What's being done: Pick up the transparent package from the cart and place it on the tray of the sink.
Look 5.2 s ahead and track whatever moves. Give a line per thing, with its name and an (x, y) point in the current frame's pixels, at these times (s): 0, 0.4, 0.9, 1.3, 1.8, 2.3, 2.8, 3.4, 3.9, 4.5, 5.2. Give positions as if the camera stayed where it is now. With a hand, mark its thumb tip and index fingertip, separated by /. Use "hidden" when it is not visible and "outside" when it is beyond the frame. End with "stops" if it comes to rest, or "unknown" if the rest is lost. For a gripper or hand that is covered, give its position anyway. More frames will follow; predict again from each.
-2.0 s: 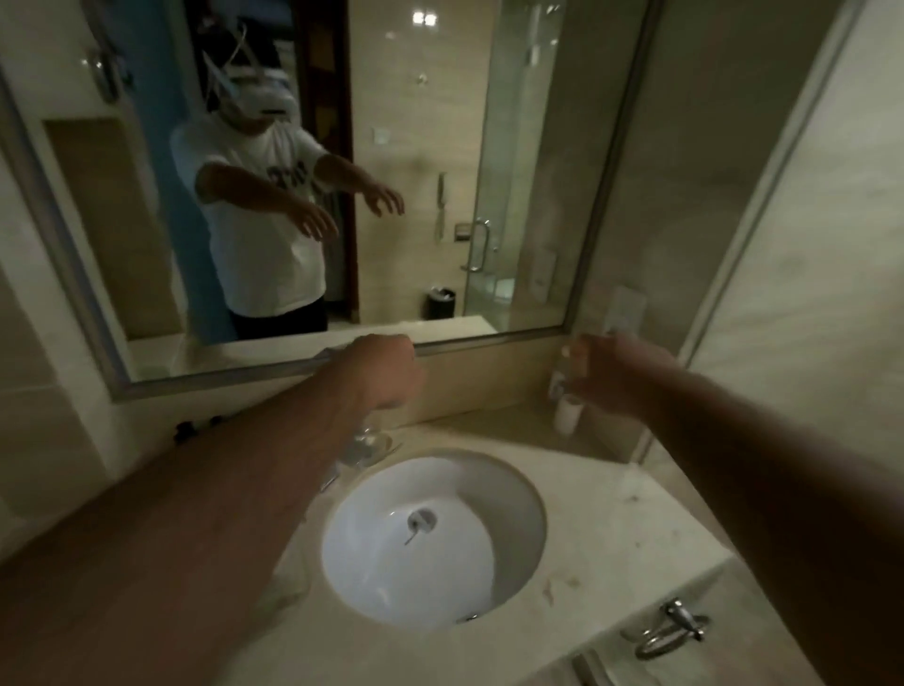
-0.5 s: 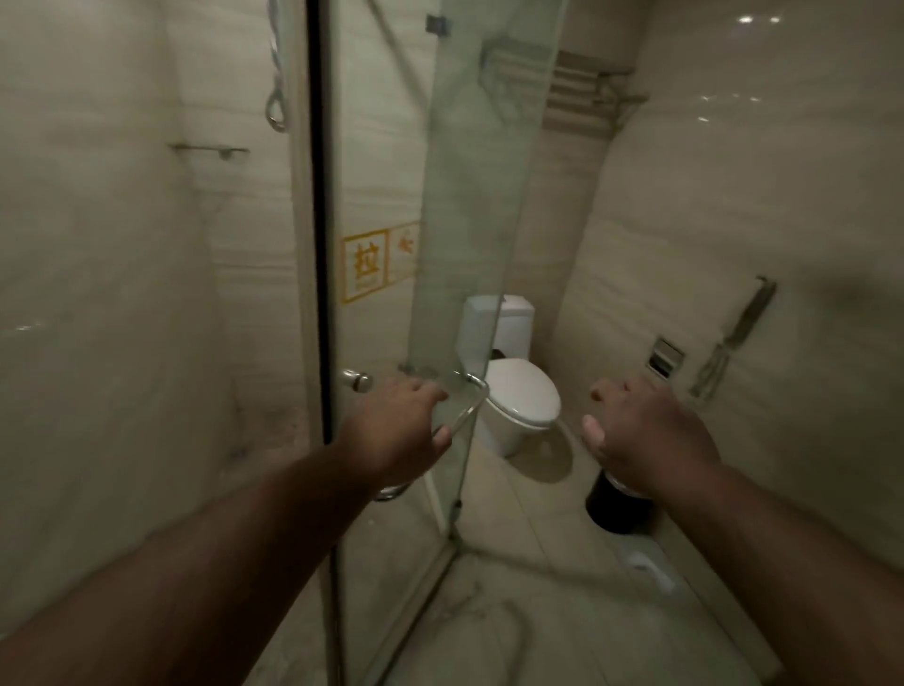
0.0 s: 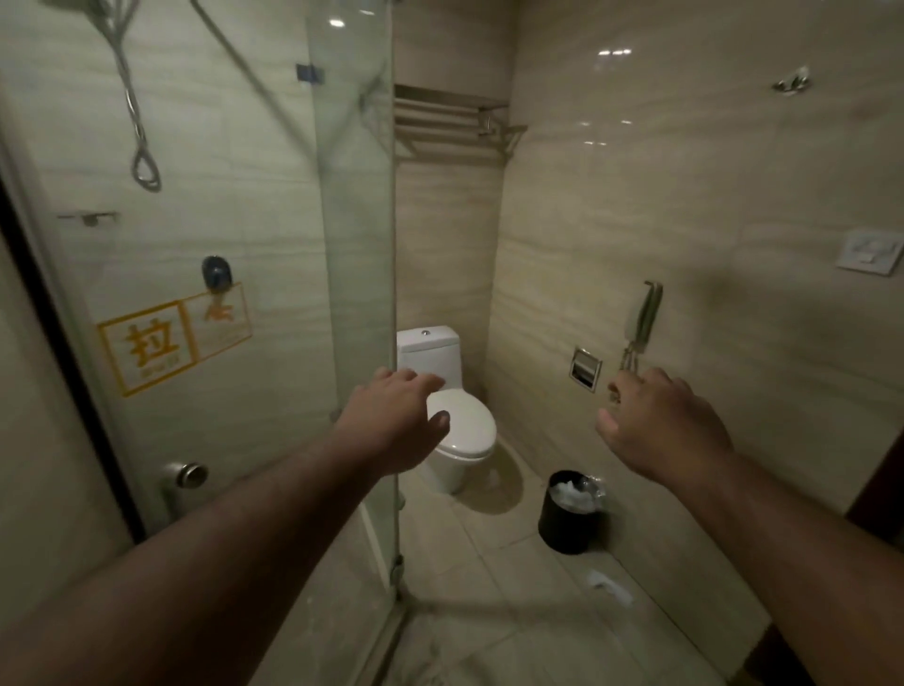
left hand: (449, 411)/(442, 373) (531, 378)/(519, 346) (606, 340)/(607, 304) (696, 370)/(702, 339) (792, 364)/(800, 333) outside outside outside outside outside outside
right hand: (600, 406)/(611, 384) (655, 384)/(666, 369) (718, 352)/(739, 339) (843, 402)/(859, 394) outside outside outside outside outside outside outside

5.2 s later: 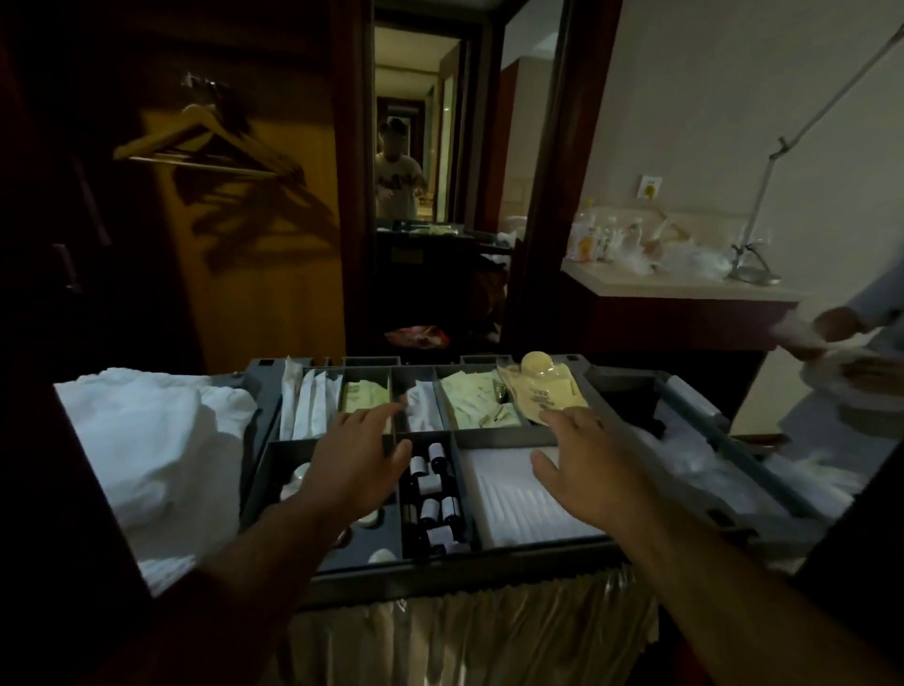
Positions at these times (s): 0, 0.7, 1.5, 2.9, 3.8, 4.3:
transparent cotton swab packet: hidden hidden hidden (429, 413) (457, 380) (472, 383)
left hand: (409, 437)/(396, 396) (383, 422)/(371, 404) (373, 407)/(369, 395) (379, 408)/(375, 404) (413, 388)/(411, 391) (419, 404)/(411, 403)
right hand: (531, 444)/(541, 403) (455, 418)/(459, 401) (411, 440)/(415, 418) (436, 413)/(434, 412) (457, 394)/(456, 388) (474, 394)/(471, 387)

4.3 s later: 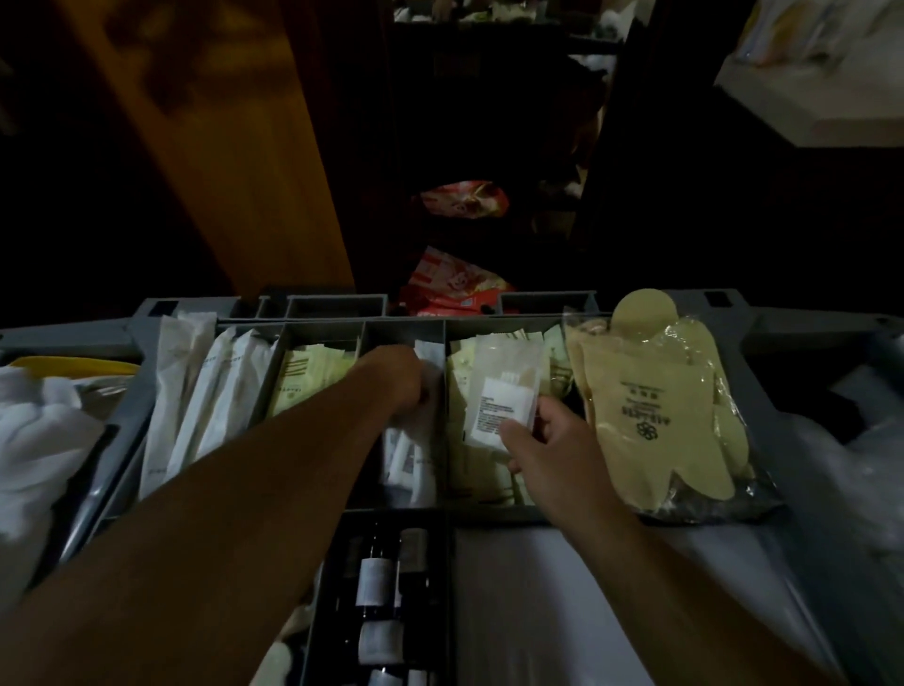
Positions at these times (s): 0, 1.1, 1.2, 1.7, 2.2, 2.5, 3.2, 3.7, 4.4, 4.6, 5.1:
transparent cotton swab packet: (503, 395) (501, 402) (495, 402) (487, 414) (497, 416) (490, 424) (487, 418) (397, 441) (152, 595) outside hidden
transparent cotton swab packet: (408, 441) (405, 419) (404, 422) (411, 509) (393, 478) (387, 426) (369, 438) (291, 454) outside outside hidden
left hand: (416, 389)/(404, 382) (399, 369)/(405, 379) (398, 363)/(402, 372) (396, 484)/(411, 450) (364, 431)/(386, 418) (352, 426)/(351, 402) (348, 422)/(360, 411) (294, 479)/(294, 421) outside outside unknown
right hand: (504, 420)/(501, 401) (502, 426)/(499, 406) (498, 424)/(495, 407) (491, 431)/(484, 431) (504, 433)/(497, 419) (494, 441)/(486, 435) (488, 433)/(482, 438) (396, 436)/(396, 444) (136, 619)/(144, 605) outside unknown

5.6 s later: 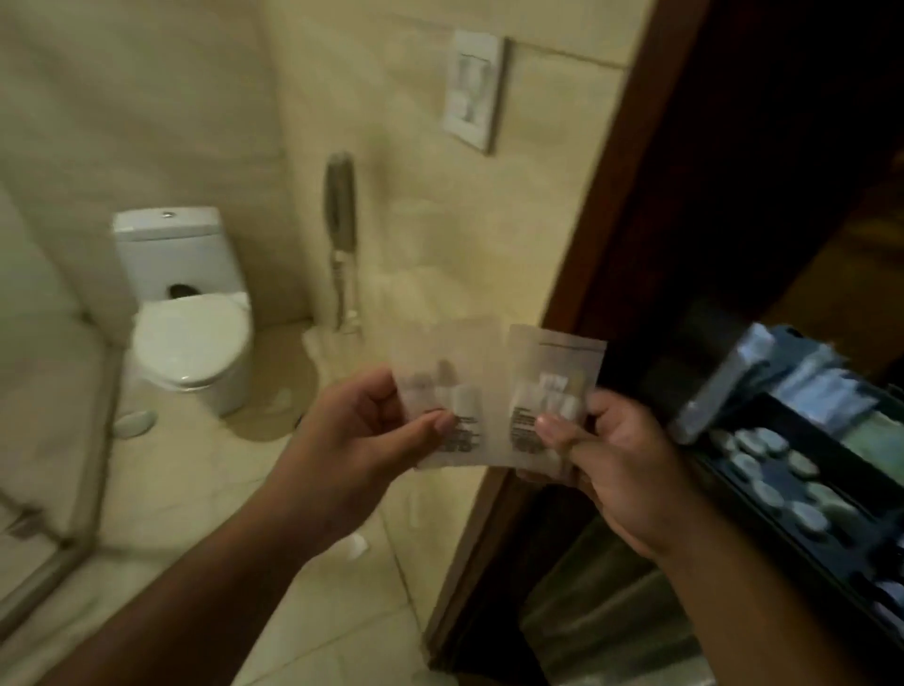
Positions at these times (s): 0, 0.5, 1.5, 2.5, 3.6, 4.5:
transparent cotton swab packet: (551, 399) (205, 404) outside hidden hidden hidden
transparent cotton swab packet: (451, 393) outside hidden hidden hidden hidden
left hand: (461, 430)/(454, 395) outside/(4, 458) unknown
right hand: (544, 421)/(527, 403) (208, 413)/(199, 398) outside unknown

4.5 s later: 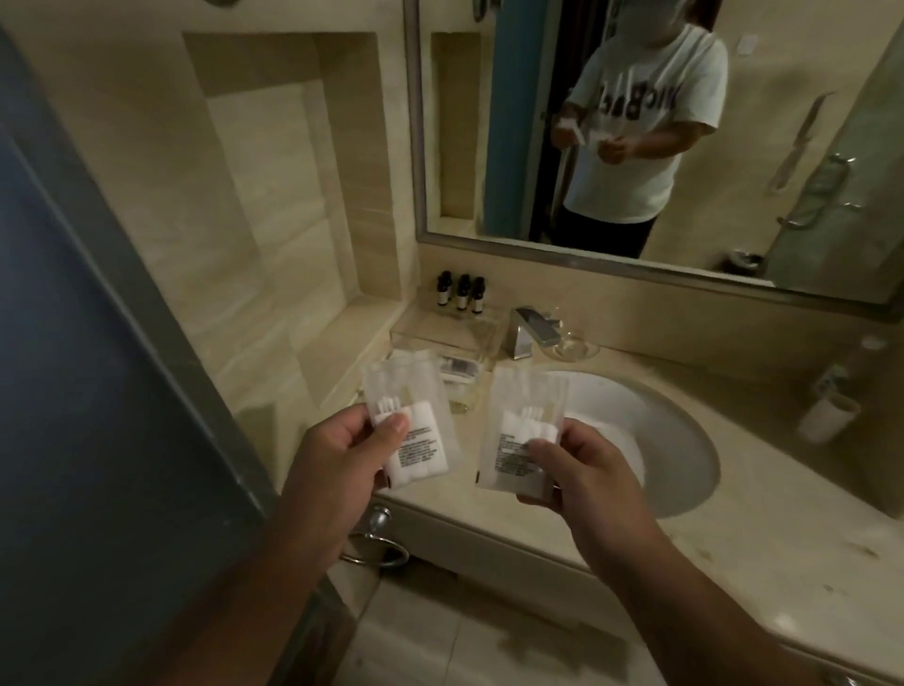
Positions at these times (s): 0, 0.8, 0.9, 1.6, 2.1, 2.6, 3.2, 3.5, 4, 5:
transparent cotton swab packet: (521, 431) (489, 359) (489, 368) (505, 368) (503, 373) (444, 370) (446, 377) (446, 377) hidden hidden
transparent cotton swab packet: (412, 420) (422, 369) (423, 373) (441, 359) (452, 356) (453, 357) (453, 357) (453, 357) hidden hidden
left hand: (402, 420)/(411, 417) (413, 372)/(418, 368) (415, 377)/(420, 374) (443, 367)/(446, 368) (453, 356)/(458, 374) (432, 371)/(433, 376) (434, 370)/(422, 373) (448, 338)/(440, 332) (590, 242)/(585, 226) unknown
right hand: (537, 438)/(524, 428) (496, 366)/(492, 358) (497, 373)/(491, 365) (512, 370)/(510, 369) (514, 368)/(505, 370) (481, 365)/(479, 364) (488, 365)/(487, 363) (510, 353)/(511, 353) (704, 276)/(731, 256) unknown

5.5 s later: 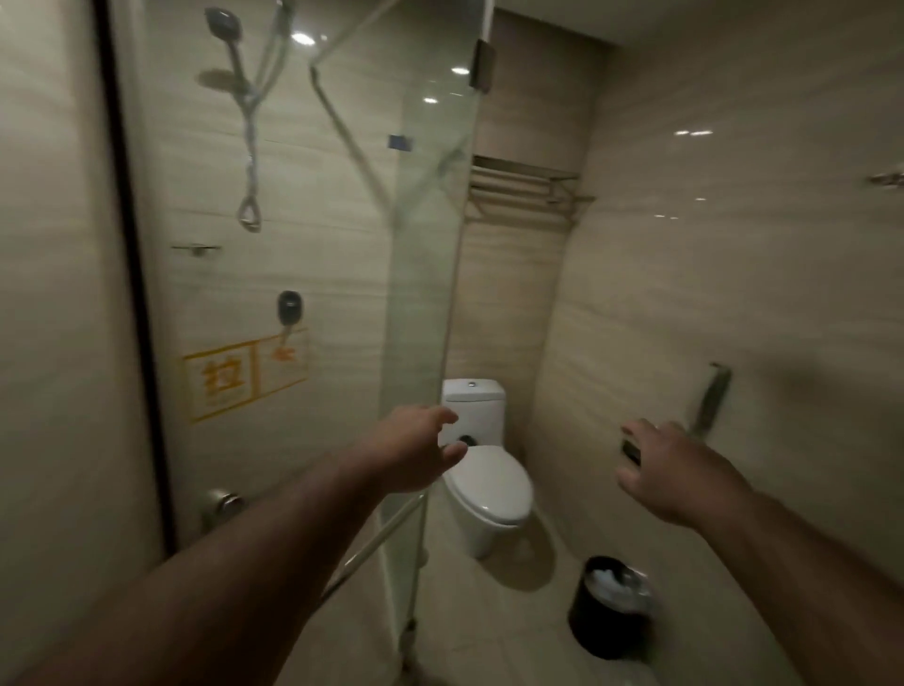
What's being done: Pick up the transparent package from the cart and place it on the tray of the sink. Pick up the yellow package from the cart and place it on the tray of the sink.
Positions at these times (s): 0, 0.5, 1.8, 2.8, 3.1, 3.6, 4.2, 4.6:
left hand: (467, 441)/(454, 412) (585, 460)/(585, 442) outside outside outside outside outside outside
right hand: (611, 467)/(623, 426) (722, 547)/(735, 518) outside outside outside outside outside outside

